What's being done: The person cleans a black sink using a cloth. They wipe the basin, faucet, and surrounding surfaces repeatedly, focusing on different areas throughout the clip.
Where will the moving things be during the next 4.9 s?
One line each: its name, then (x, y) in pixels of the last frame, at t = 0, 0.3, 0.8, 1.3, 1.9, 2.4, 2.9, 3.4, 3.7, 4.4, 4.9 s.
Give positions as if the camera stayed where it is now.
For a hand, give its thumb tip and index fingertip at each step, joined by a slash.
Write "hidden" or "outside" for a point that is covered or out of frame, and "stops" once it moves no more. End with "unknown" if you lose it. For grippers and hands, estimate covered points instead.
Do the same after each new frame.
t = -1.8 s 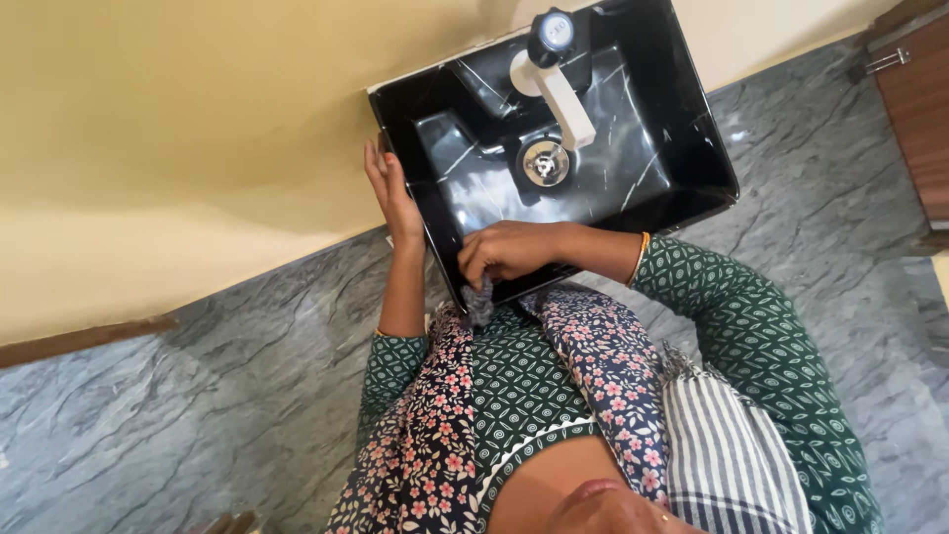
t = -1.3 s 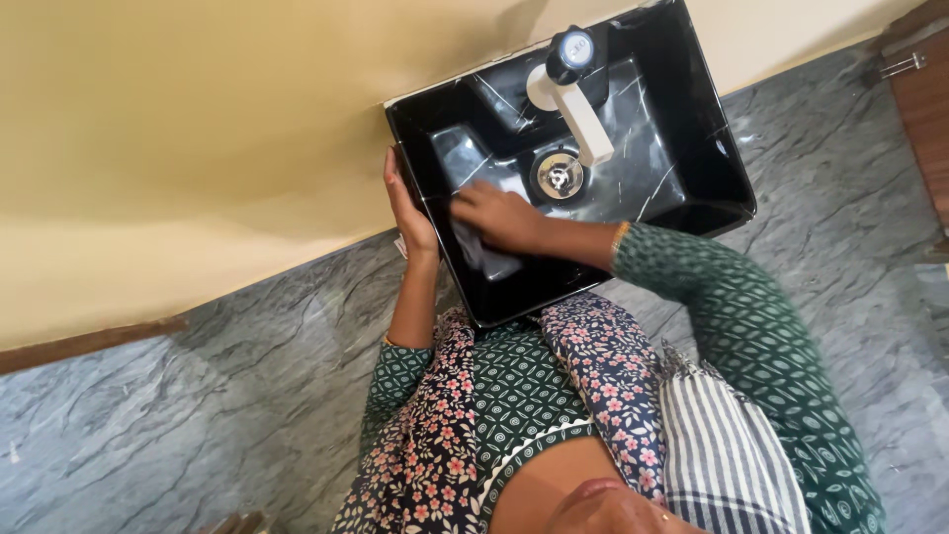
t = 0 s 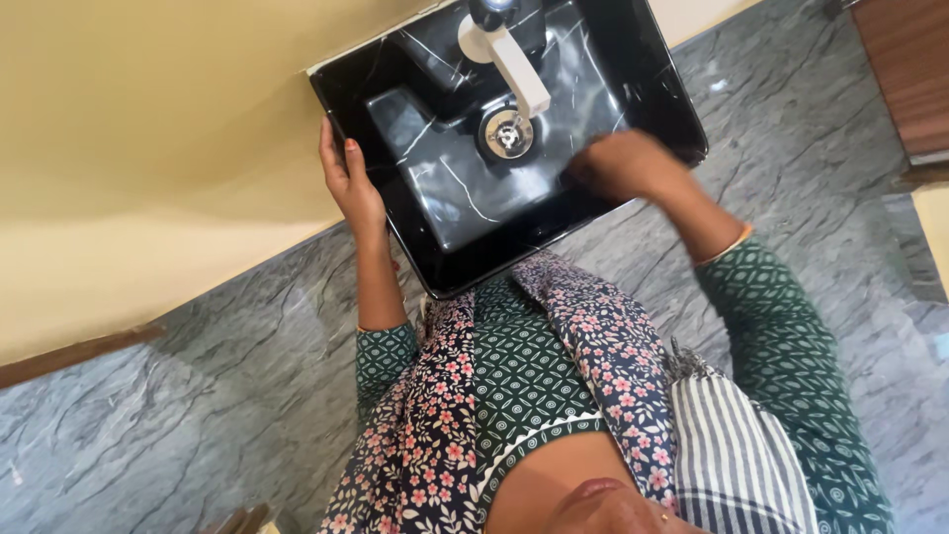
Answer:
gray cleaning cloth: (581, 175) (463, 222) (413, 164) (476, 184) (570, 54) (551, 22) outside (547, 29) (554, 92) (540, 64) (514, 10)
left hand: (351, 140)/(326, 118) (352, 141)/(328, 118) (360, 143)/(336, 119) (354, 142)/(321, 121) (513, 531)/(592, 488) outside/(598, 510) (355, 443)/(485, 394) (517, 10)/outside (523, 18)/outside (508, 37)/outside outside
right hand: (588, 176)/(580, 174) (474, 228)/(468, 227) (437, 176)/(418, 165) (495, 193)/(489, 178) (583, 45)/(578, 37) (557, 65)/(539, 38) outside (558, 55)/(548, 24) (562, 110)/(546, 89) (552, 65)/(542, 55) (523, 14)/outside

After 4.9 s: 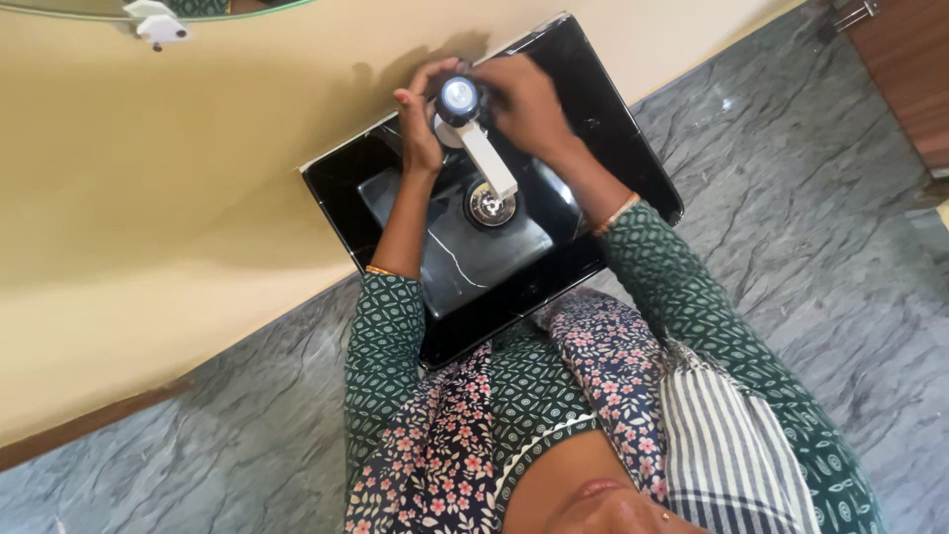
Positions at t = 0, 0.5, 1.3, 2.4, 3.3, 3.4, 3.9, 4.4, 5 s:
gray cleaning cloth: (491, 92) (497, 47) (441, 97) (490, 39) (491, 17) (503, 12) (477, 25) (485, 32) (493, 51)
left hand: (395, 95)/(451, 65) (491, 108)/(461, 57) (488, 112)/(469, 73) (428, 100)/(433, 46) (401, 93)/(430, 49) (388, 86)/(433, 53) (443, 79)/(455, 68) (409, 78)/(458, 63) (406, 88)/(437, 35)
right hand: (499, 94)/(484, 68) (521, 60)/(505, 33) (463, 110)/(441, 82) (507, 8)/(484, 24) (486, 17)/(495, 8) (497, 17)/outside (491, 38)/(485, 5) (475, 49)/(498, 41) (497, 66)/(493, 40)

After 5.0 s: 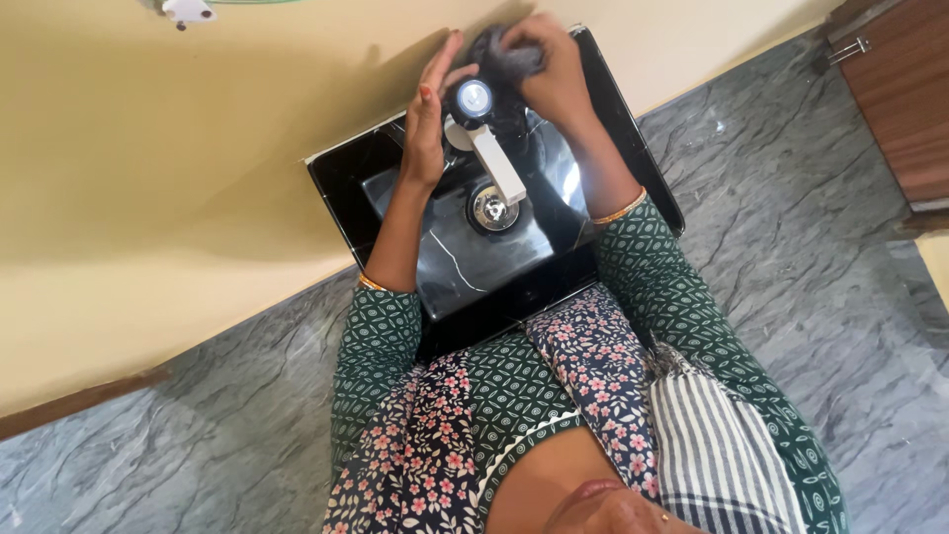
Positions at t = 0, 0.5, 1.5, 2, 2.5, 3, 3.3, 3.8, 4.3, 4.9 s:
gray cleaning cloth: (507, 59) (500, 86) (492, 76) (494, 80) (463, 86) (458, 99) (499, 83) (494, 67) (491, 66) (448, 103)
left hand: (421, 89)/(454, 40) (434, 120)/(458, 61) (444, 113)/(445, 96) (432, 125)/(434, 114) (459, 136)/(440, 105) (467, 149)/(452, 90) (465, 147)/(451, 91) (468, 149)/(453, 83) (456, 136)/(452, 88) (444, 122)/(446, 84)
right hand: (510, 75)/(508, 49) (483, 104)/(474, 87) (510, 77)/(494, 69) (499, 83)/(491, 74) (490, 82)/(486, 70) (501, 93)/(493, 84) (504, 110)/(502, 94) (506, 82)/(504, 70) (507, 70)/(496, 51) (482, 84)/(468, 72)

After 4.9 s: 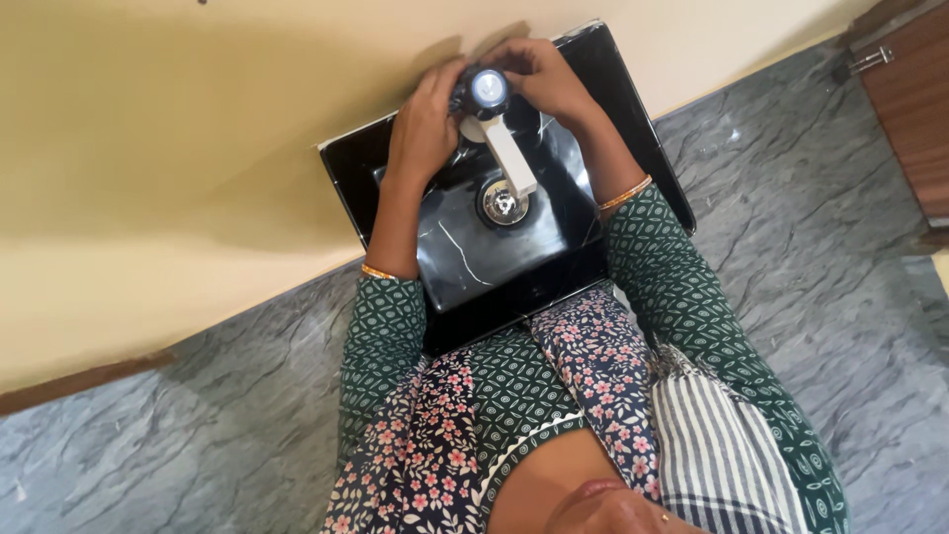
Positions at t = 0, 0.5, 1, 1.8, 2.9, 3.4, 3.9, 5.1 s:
gray cleaning cloth: (461, 95) (429, 132) (412, 140) (410, 167) (478, 257) (587, 42) (550, 64) (542, 76)
left hand: (457, 114)/(460, 76) (419, 149)/(414, 121) (413, 166)/(416, 161) (384, 161)/(386, 163) (470, 250)/(482, 238) (525, 64)/(477, 22) (511, 91)/(466, 41) (508, 97)/(470, 46)
right hand: (496, 78)/(482, 65) (500, 68)/(492, 66) (500, 69)/(490, 68) (497, 66)/(492, 64) (511, 58)/(506, 55) (554, 53)/(563, 30) (554, 121)/(546, 74) (546, 130)/(537, 80)

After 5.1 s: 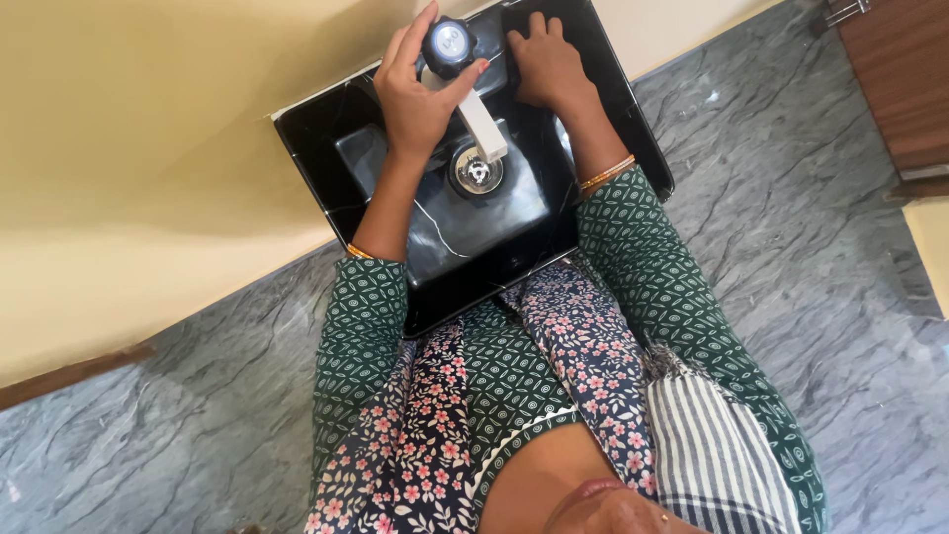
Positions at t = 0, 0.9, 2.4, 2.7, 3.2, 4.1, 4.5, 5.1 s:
gray cleaning cloth: (519, 33) (525, 54) (551, 143) (542, 40) (563, 177) (538, 70) (525, 190) (555, 71)
left hand: (481, 63)/(435, 5) (437, 65)/(435, 7) (439, 48)/(470, 30) (455, 52)/(477, 38) (448, 46)/(474, 35) (455, 43)/(476, 34) (454, 41)/(476, 31) (470, 40)/(484, 40)
right hand: (526, 94)/(514, 37) (532, 61)/(530, 42) (567, 152)/(555, 140) (550, 54)/(547, 35) (578, 186)/(565, 162) (551, 90)/(538, 77) (531, 198)/(524, 195) (564, 87)/(565, 80)

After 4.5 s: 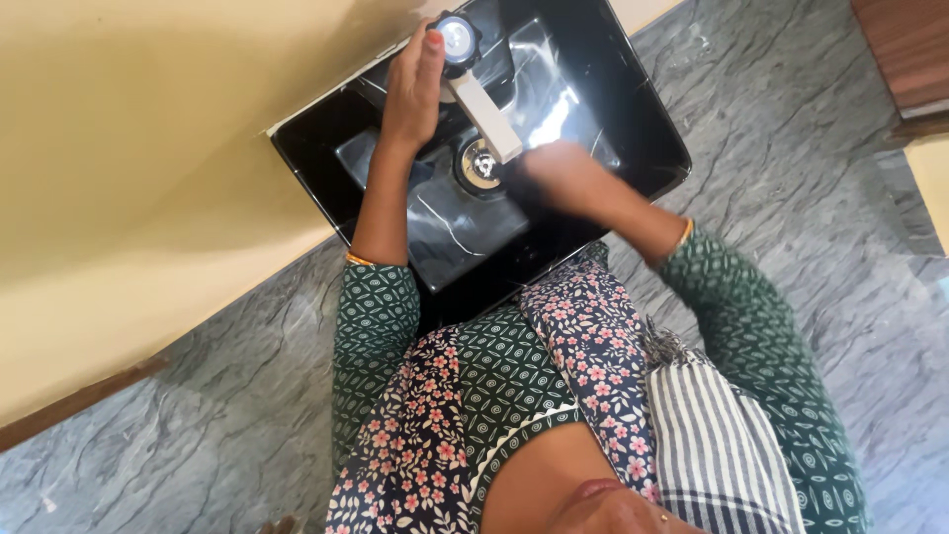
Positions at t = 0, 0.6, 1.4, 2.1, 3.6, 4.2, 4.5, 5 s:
gray cleaning cloth: (520, 181) (544, 51) (515, 201) (513, 210) (381, 261) (340, 170) (416, 267) (486, 282)
left hand: (428, 36)/(452, 20) (445, 34)/(462, 29) (431, 34)/(448, 14) (323, 158)/(262, 137) (310, 292)/(324, 220) (338, 281)/(330, 217) (328, 273)/(329, 213) (387, 241)/(339, 219)
right hand: (528, 189)/(520, 185) (555, 67)/(555, 59) (524, 215)/(520, 208) (526, 206)/(516, 186) (400, 257)/(381, 262) (375, 172)/(353, 169) (435, 274)/(415, 268) (527, 272)/(510, 291)

